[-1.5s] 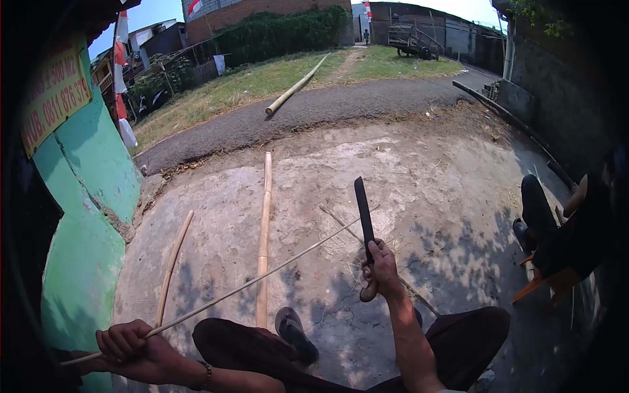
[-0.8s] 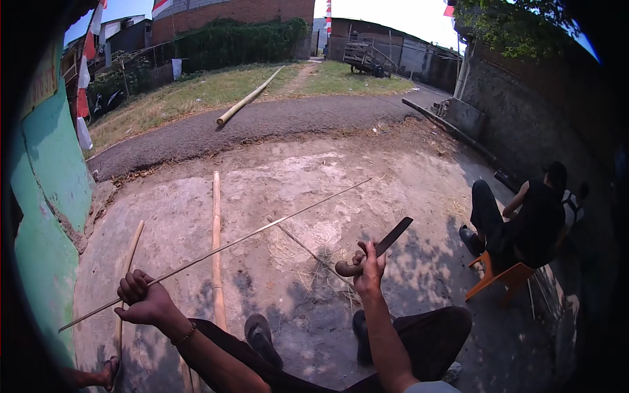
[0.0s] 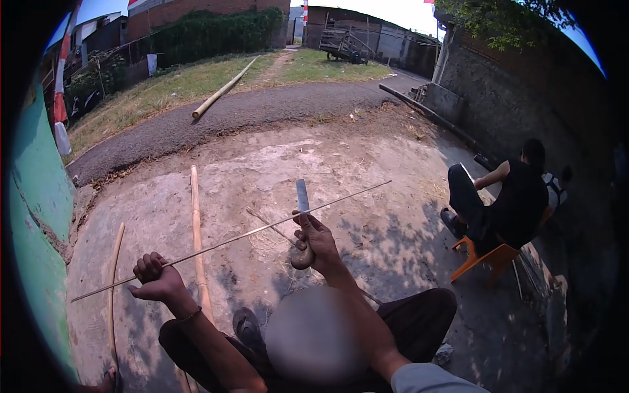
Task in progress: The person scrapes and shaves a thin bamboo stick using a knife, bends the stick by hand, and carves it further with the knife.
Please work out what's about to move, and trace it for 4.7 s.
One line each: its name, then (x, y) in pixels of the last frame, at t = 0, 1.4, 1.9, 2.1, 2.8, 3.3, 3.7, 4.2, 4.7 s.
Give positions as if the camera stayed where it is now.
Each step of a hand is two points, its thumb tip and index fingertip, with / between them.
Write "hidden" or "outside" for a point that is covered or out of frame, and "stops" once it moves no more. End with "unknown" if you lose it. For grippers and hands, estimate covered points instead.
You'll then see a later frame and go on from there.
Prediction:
knife with curved wooden handle: (305, 211) (269, 192) (332, 207) (333, 205) (317, 197) (295, 212) (346, 195) (304, 247) (309, 161)
thin shaved bamboo stick: (236, 238) (223, 203) (237, 210) (257, 197) (299, 174) (286, 180) (276, 182) (290, 194) (286, 171)
left hand: (125, 281)/(145, 277) (181, 148)/(189, 136) (184, 153)/(188, 143) (212, 136)/(211, 129) (277, 100)/(277, 93) (252, 104)/(252, 100) (228, 107)/(232, 106) (243, 113)/(243, 108) (256, 116)/(258, 108)
right hand: (303, 213)/(293, 211) (252, 224)/(251, 212) (315, 215)/(320, 211) (338, 217)/(342, 188) (332, 230)/(331, 184) (313, 245)/(307, 210) (350, 220)/(353, 183) (317, 264)/(309, 244) (284, 198)/(289, 175)

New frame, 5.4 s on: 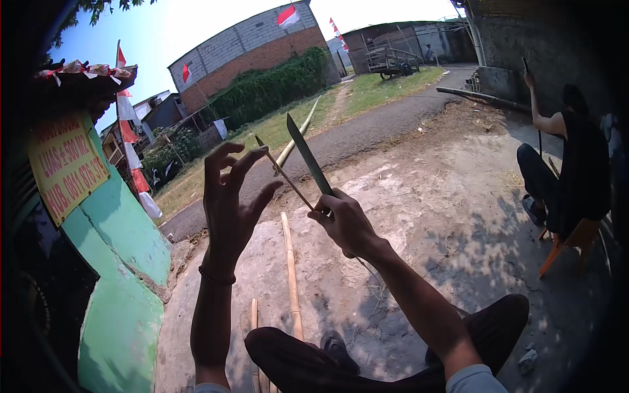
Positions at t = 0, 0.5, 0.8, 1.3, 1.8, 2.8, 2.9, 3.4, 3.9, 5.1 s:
knife with curved wooden handle: (321, 183) (335, 178) (346, 164) (322, 159) (325, 148) (368, 217) (351, 261) (370, 200) (360, 168) (356, 173)
thin shaved bamboo stick: (305, 199) (316, 199) (334, 195) (306, 191) (305, 208) (329, 227) (325, 238) (324, 219) (319, 197) (314, 183)
left hand: (273, 176)/(260, 151) (217, 139)/(217, 139) (267, 163)/(266, 157) (281, 121)/(281, 126) (284, 127)/(279, 145) (300, 116)/(297, 124) (312, 119)/(304, 128) (287, 119)/(283, 132) (306, 102)/(300, 122) (293, 113)/(300, 118)
right hand: (312, 213)/(320, 210) (319, 208)/(331, 206) (325, 192)/(339, 190) (299, 193)/(314, 186) (307, 170)/(309, 175) (368, 228)/(363, 192) (355, 270)/(347, 242) (353, 224)/(355, 215) (354, 191)/(356, 189) (349, 201)/(351, 191)

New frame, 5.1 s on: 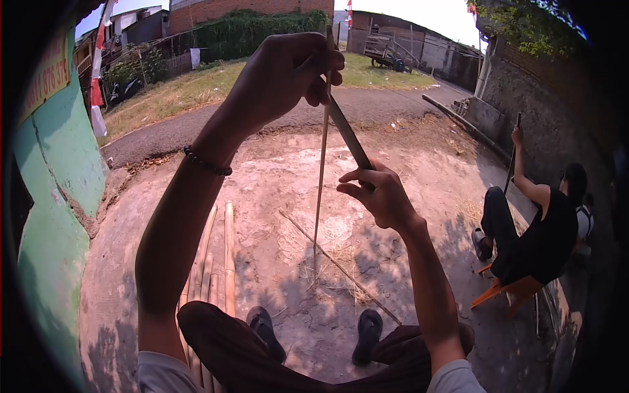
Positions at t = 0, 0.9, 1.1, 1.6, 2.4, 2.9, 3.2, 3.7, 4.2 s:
knife with curved wooden handle: (360, 157) (338, 194) (334, 190) (355, 189) (370, 175) (359, 175) (399, 155) (361, 142) (408, 131)
thin shaved bamboo stick: (323, 157) (317, 163) (316, 162) (319, 171) (350, 174) (348, 174) (339, 179) (335, 174) (320, 175)
left hand: (338, 54)/(340, 65) (330, 52)/(329, 62) (334, 58)/(334, 60) (333, 75)/(327, 89) (364, 74)/(347, 78) (359, 76)/(336, 83) (345, 74)/(323, 81) (342, 75)/(318, 85) (302, 79)/(293, 87)
right hand: (342, 188)/(346, 176) (305, 224)/(319, 210) (309, 209)/(316, 203) (348, 209)/(349, 208) (335, 203)/(347, 191) (352, 195)/(357, 197) (373, 178)/(380, 179) (351, 169)/(354, 169) (394, 140)/(415, 93)

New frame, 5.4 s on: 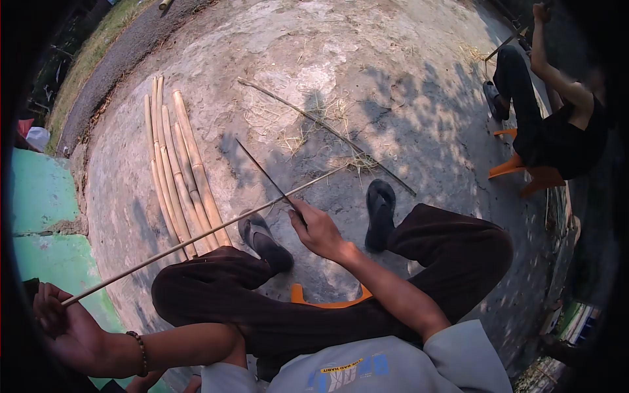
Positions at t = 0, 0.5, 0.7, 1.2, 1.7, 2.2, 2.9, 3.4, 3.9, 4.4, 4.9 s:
knife with curved wooden handle: (283, 195) (312, 183) (356, 122) (424, 7) (305, 66) (308, 124) (289, 179) (319, 149) (329, 144) (281, 193) (298, 185)
thin shaved bamboo stick: (216, 229) (209, 232) (256, 155) (349, 71) (302, 9) (272, 164) (274, 191) (283, 184) (292, 189) (274, 195) (277, 205)
right hand: (292, 211)/(290, 197) (300, 171)/(290, 181) (338, 104)/(326, 133) outside/(373, 35) (349, 114)/(326, 44) (331, 177)/(307, 147) (306, 215)/(281, 188) (324, 184)/(307, 155) (332, 171)/(319, 144) (305, 210)/(288, 180) (314, 199)/(301, 168)

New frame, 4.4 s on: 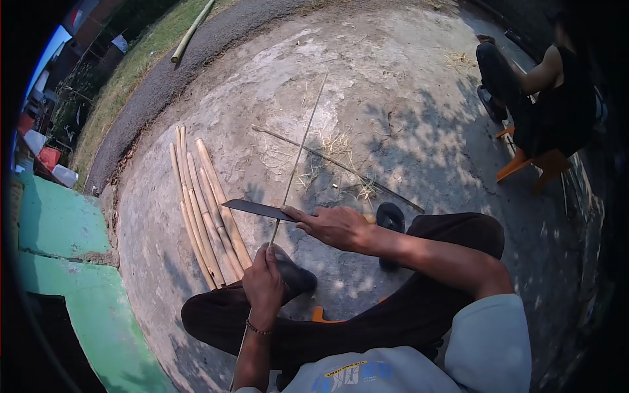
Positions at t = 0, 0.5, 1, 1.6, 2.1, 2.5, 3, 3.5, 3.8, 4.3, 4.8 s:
knife with curved wooden handle: (283, 215) (297, 208) (351, 163) (341, 186) (346, 201) (355, 170) (321, 186) (329, 195) (325, 182) (308, 182) (280, 181)
thin shaved bamboo stick: (279, 218) (283, 226) (274, 267) (264, 290) (271, 293) (249, 287) (265, 235) (287, 221) (276, 195) (223, 202) (175, 247)
left hand: (270, 246)/(271, 247) (272, 255)/(271, 261) (254, 309)/(255, 318) (247, 330)/(247, 339) (247, 334)/(246, 345) (226, 321)/(224, 329) (246, 247)/(243, 243) (284, 222)/(284, 217) (198, 204)/(195, 197) (224, 202)/(230, 187) (207, 228)/(203, 219)
right hand: (303, 227)/(289, 205) (310, 218)/(298, 195) (360, 172)/(356, 158) (347, 193)/(342, 197) (350, 202)/(353, 205) (354, 180)/(360, 172) (328, 196)/(326, 187) (338, 213)/(342, 194) (332, 201)/(336, 180) (318, 204)/(319, 179) (292, 198)/(290, 187)

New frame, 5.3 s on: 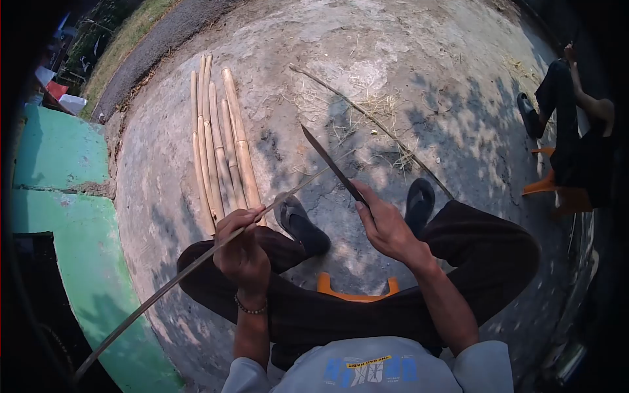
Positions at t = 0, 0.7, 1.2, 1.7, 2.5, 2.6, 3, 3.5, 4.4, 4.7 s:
knife with curved wooden handle: (350, 187) (325, 180) (325, 177) (322, 172) (325, 173) (326, 171) (320, 173) (361, 152) (343, 182) (304, 205)
thin shaved bamboo stick: (241, 231) (293, 214) (304, 208) (303, 215) (305, 222) (307, 219) (299, 219) (268, 220) (265, 209) (268, 209)
left hand: (249, 219)/(249, 213) (296, 228)/(285, 222) (307, 211)/(299, 202) (311, 212)/(308, 202) (314, 220)/(310, 207) (314, 220)/(310, 207) (309, 217)/(302, 205) (296, 208)/(290, 198) (283, 199)/(280, 192) (282, 201)/(276, 198)
right hand: (360, 203)/(355, 178) (320, 198)/(317, 185) (320, 200)/(321, 187) (327, 193)/(325, 188) (328, 199)/(323, 191) (328, 197)/(323, 191) (322, 194)/(323, 187) (352, 177)/(357, 164) (355, 210)/(354, 174) (331, 241)/(321, 199)

